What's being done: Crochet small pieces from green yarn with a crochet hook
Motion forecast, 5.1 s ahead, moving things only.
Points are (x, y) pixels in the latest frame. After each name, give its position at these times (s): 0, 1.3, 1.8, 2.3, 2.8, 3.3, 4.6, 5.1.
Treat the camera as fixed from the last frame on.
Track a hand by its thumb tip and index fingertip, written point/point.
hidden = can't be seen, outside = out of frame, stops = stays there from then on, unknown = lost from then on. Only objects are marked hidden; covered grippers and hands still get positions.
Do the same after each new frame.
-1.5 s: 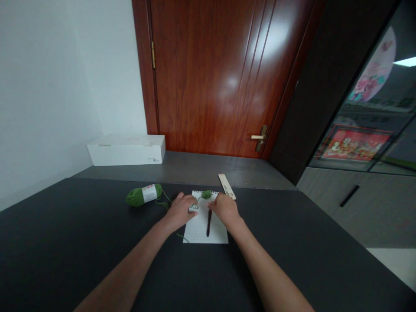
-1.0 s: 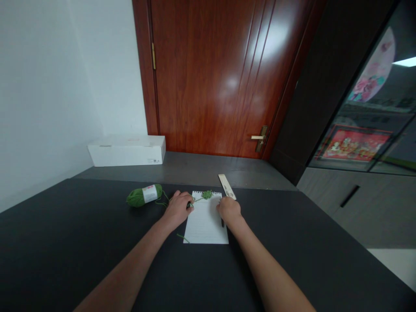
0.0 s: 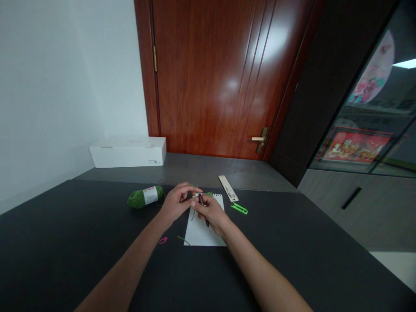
dark-handled crochet hook: (203, 208) (215, 152) (205, 155) (200, 153) (204, 154) (205, 155) (207, 154) (209, 153)
green yarn strand: (194, 201) (197, 150) (187, 142) (186, 143) (186, 145) (185, 151) (183, 148) (193, 142)
left hand: (197, 201)/(201, 193) (195, 148)/(193, 159) (187, 145)/(189, 135) (187, 140)/(189, 131) (181, 137)/(185, 133) (185, 141)/(185, 145) (181, 136)/(182, 141) (192, 141)/(195, 133)
right hand: (190, 201)/(194, 204) (204, 144)/(208, 154) (190, 150)/(192, 158) (187, 149)/(190, 159) (193, 151)/(192, 159) (194, 152)/(194, 161) (193, 154)/(196, 160) (195, 153)/(199, 159)

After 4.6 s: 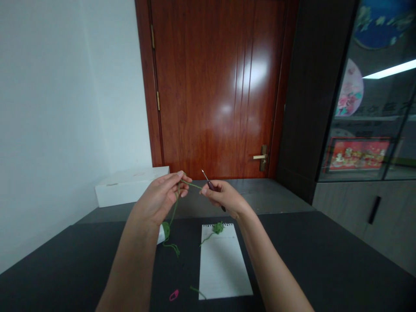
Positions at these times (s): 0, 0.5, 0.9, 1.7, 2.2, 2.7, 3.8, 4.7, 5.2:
dark-handled crochet hook: (214, 190) (215, 189) (213, 189) (221, 184) (216, 183) (222, 181) (218, 183) (217, 183) (221, 180)
green yarn strand: (189, 184) (199, 176) (192, 171) (199, 213) (199, 209) (193, 178) (198, 174) (193, 175) (197, 178)
left hand: (187, 174)/(188, 178) (198, 178)/(199, 168) (200, 181)/(192, 160) (180, 186)/(175, 186) (216, 202)/(202, 159) (162, 165)/(167, 154) (183, 167)/(206, 168) (203, 179)/(197, 161) (206, 183)/(205, 171)
right hand: (199, 190)/(203, 194) (202, 190)/(206, 194) (199, 190)/(203, 195) (208, 184)/(211, 188) (202, 185)/(207, 189) (209, 181)/(212, 185) (205, 182)/(209, 188) (204, 184)/(209, 189) (209, 180)/(212, 185)

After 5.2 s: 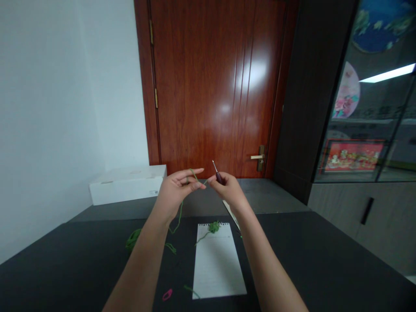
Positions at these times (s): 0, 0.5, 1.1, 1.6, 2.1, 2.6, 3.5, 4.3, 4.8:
dark-handled crochet hook: (220, 179) (211, 181) (211, 183) (221, 180) (219, 181) (219, 185) (227, 169) (224, 197) (225, 171)
green yarn strand: (196, 177) (191, 171) (180, 170) (179, 170) (181, 170) (190, 172) (196, 177) (204, 173) (198, 177)
left hand: (204, 182)/(203, 170) (202, 176)/(196, 163) (192, 176)/(184, 161) (191, 177)/(184, 161) (194, 178)/(187, 161) (198, 179)/(195, 163) (204, 185)/(205, 169) (209, 184)/(210, 165) (202, 188)/(208, 169)
right hand: (208, 179)/(210, 184) (196, 182)/(201, 187) (209, 175)/(203, 176) (212, 170)/(209, 173) (208, 172)/(207, 179) (201, 181)/(205, 179) (219, 170)/(217, 176) (209, 185)/(207, 186) (225, 168)/(222, 176)

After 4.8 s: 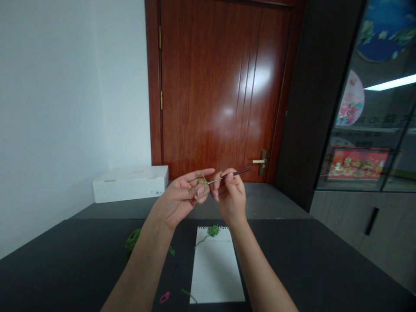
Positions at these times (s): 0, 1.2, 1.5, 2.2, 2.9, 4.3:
dark-handled crochet hook: (229, 175) (231, 176) (229, 174) (236, 184) (236, 187) (222, 177)
green yarn strand: (203, 180) (201, 175) (202, 177) (200, 178) (197, 175) (194, 174)
left hand: (207, 191)/(213, 172) (207, 189)/(210, 165) (205, 187)/(208, 171) (205, 191)/(207, 172) (207, 185)/(199, 162) (204, 186)/(200, 160)
right hand: (230, 172)/(226, 180) (218, 174)/(219, 176) (222, 174)/(222, 176) (218, 187)/(217, 187) (218, 184)/(215, 183) (211, 172)/(215, 179)

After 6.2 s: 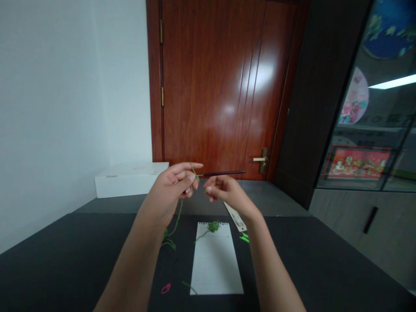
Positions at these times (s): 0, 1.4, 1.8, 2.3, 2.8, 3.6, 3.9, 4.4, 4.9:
dark-handled crochet hook: (220, 174) (222, 173) (222, 171) (233, 173) (236, 177) (237, 178) (237, 178) (239, 186) (238, 185)
green yarn strand: (195, 174) (195, 173) (195, 173) (200, 172) (203, 174) stops
pink stitch marker: (166, 289) (174, 248) (222, 196) (218, 182) (211, 182) stops
left hand: (201, 175)/(204, 168) (202, 176)/(202, 168) (202, 175)/(201, 166) (208, 177)/(208, 166) (210, 177)/(212, 169) (211, 178)/(213, 169) (210, 178)/(213, 170) (210, 177)/(213, 170) (210, 184)/(210, 170)
right hand: (202, 188)/(205, 190) (169, 258)/(172, 249) (213, 191)/(218, 190) (217, 183)/(221, 185) (213, 186)/(214, 187) (213, 185)/(214, 188) (213, 184)/(213, 187) (211, 187)/(206, 192) (213, 184)/(216, 181)

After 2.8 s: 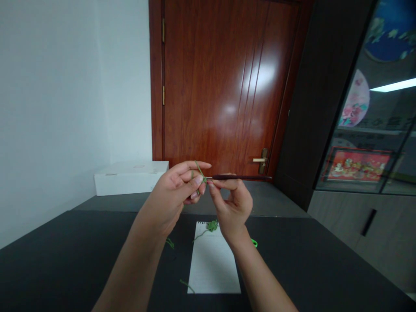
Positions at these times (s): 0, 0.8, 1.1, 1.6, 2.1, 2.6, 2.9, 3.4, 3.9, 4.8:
dark-handled crochet hook: (234, 178) (235, 178) (235, 179) (237, 186) (235, 185) (230, 181) (230, 174) (228, 169) (228, 170) (228, 178)
right hand: (211, 186)/(212, 187) (211, 185)/(212, 188) (211, 184)/(211, 187) (209, 187)/(204, 192) (211, 184)/(214, 182) (203, 182)/(203, 177) (205, 180)/(208, 179) (207, 180)/(206, 184) (208, 181)/(206, 185) (206, 176)/(205, 175)

